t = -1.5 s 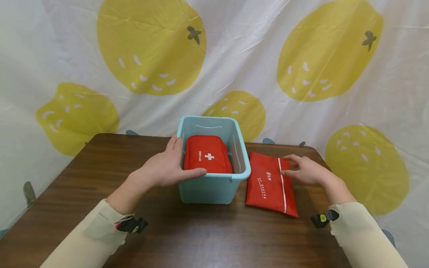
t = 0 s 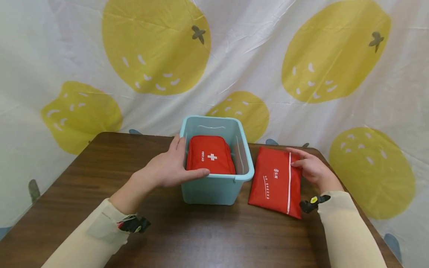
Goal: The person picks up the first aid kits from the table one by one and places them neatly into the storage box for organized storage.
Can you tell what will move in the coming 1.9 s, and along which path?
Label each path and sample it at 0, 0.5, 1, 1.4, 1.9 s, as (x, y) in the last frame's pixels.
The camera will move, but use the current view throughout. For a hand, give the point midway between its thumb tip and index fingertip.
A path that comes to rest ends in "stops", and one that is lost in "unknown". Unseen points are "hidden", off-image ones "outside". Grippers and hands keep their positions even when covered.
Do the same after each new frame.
flat red first aid pouch with white stripe: (277, 181) (278, 178) (282, 170) (283, 164) hidden
right hand: (286, 154) (285, 147) (290, 139) (292, 134) unknown

